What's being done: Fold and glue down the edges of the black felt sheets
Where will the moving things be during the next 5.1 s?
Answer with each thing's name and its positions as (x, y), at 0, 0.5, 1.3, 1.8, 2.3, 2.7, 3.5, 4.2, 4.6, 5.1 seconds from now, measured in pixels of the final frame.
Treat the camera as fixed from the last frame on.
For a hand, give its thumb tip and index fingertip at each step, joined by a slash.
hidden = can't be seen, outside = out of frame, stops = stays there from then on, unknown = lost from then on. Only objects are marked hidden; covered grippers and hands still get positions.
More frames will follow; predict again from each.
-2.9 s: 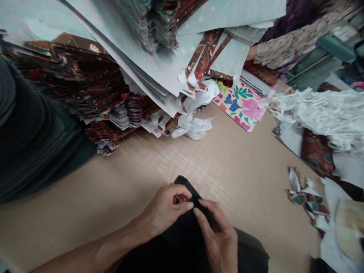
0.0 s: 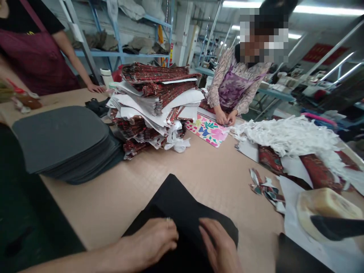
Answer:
black felt sheet: (187, 214) (179, 207) (175, 202) (174, 197) (173, 199) (183, 209) (184, 212) (187, 216) (191, 222) (201, 229)
left hand: (170, 236)/(178, 234) (172, 191)/(173, 195) (176, 190)/(178, 188) (176, 178)/(175, 184) (178, 177)/(177, 183) (176, 178)/(177, 182) (176, 179)/(177, 180) (174, 191)/(188, 189) (186, 200)/(196, 197) (199, 210)/(202, 209)
right hand: (197, 223)/(193, 216) (188, 205)/(188, 202) (182, 192)/(182, 192) (179, 181)/(178, 181) (182, 187)/(178, 176) (198, 210)/(197, 204) (205, 212)/(198, 205) (207, 218)/(199, 206) (208, 218)/(199, 206) (219, 222)/(218, 212)

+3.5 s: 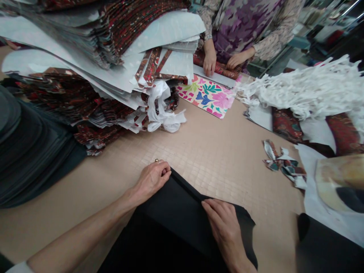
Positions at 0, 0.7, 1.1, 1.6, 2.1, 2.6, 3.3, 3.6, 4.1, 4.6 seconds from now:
black felt sheet: (183, 216) (188, 219) (194, 227) (207, 233) (208, 232) (205, 232) (204, 228) (205, 238) (200, 225) (204, 229)
left hand: (168, 172)/(169, 174) (166, 190)/(186, 184) (184, 202)/(199, 195) (204, 211)/(208, 208) (203, 210)/(208, 208) (200, 213)/(203, 219) (183, 230)/(197, 241) (194, 226)/(205, 233) (202, 202)/(212, 207) (197, 206)/(214, 206)
right hand: (212, 212)/(202, 204) (214, 217)/(202, 204) (216, 218)/(203, 204) (230, 221)/(229, 208) (230, 221)/(226, 212) (228, 222)/(210, 213) (256, 221)/(248, 230) (237, 240)/(227, 212) (227, 219)/(223, 209) (238, 222)/(225, 211)

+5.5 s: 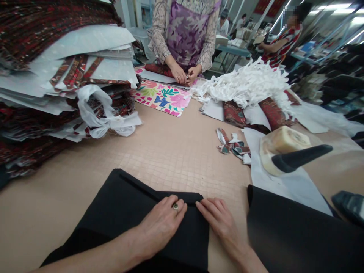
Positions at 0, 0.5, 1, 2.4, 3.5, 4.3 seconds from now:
black felt sheet: (154, 226) (154, 226) (154, 225) (168, 225) (166, 221) (160, 220)
left hand: (174, 220)/(188, 207) (181, 219)/(196, 205) (187, 209)/(198, 204) (213, 215)/(215, 217) (218, 220)/(212, 223) (207, 217)/(206, 220)
right hand: (210, 214)/(197, 204) (219, 213)/(207, 203) (227, 215)/(219, 201) (222, 220)/(213, 220) (233, 222)/(217, 213) (218, 212)/(210, 212)

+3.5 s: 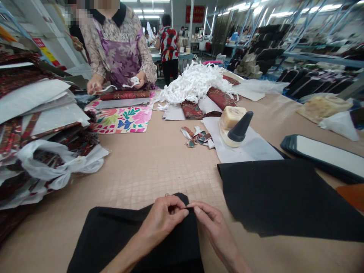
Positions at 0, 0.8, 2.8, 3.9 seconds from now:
black felt sheet: hidden hidden (106, 258) (89, 271)
left hand: (188, 211)/(185, 217) (180, 214)/(181, 217) (88, 248)/(95, 252) (77, 252)/(82, 248)
right hand: (196, 207)/(186, 206) (184, 205)/(183, 208) unknown

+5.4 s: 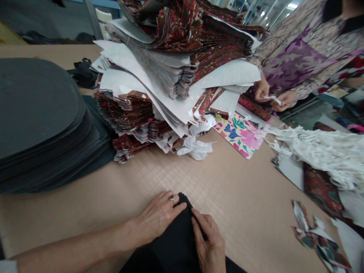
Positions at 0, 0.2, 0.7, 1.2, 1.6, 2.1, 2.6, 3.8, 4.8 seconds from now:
black felt sheet: (177, 243) (177, 244) (188, 254) (199, 266) outside (198, 270) (199, 272) outside outside
left hand: (171, 211)/(186, 206) (172, 209)/(185, 208) (180, 223)/(196, 216) (179, 223)/(197, 216) (187, 212)/(192, 217) (187, 209)/(189, 212) (193, 226)/(199, 222) (190, 231)/(202, 228) (204, 268)/(228, 269)
right hand: (195, 222)/(191, 211) (195, 226)/(190, 212) (202, 234)/(200, 220) (224, 270)/(219, 261) outside/(221, 266) (226, 272)/(219, 262) outside/(218, 261) outside/(218, 262) outside

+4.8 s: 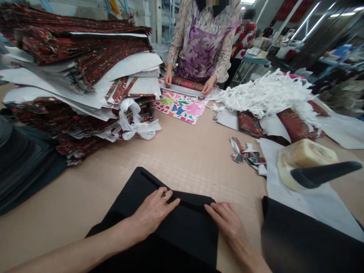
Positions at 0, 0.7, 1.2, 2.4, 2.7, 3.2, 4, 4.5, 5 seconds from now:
black felt sheet: hidden hidden hidden (145, 209) (146, 204) (138, 202) (135, 204) (133, 202) (132, 202)
left hand: (161, 208)/(178, 200) (169, 210)/(185, 203) (191, 220)/(206, 207) (121, 237)/(132, 230) (134, 190)/(136, 193) (129, 214)/(132, 200) (133, 176)/(139, 174) (128, 185)/(139, 175) (129, 180)/(139, 176)
right hand: (216, 214)/(206, 207) (227, 217)/(216, 207) (227, 220)/(215, 206) (153, 227)/(155, 217) (157, 208)/(158, 199) (149, 212)/(142, 203) (141, 183)/(145, 186) (143, 179)/(149, 179) (149, 183)/(142, 177)

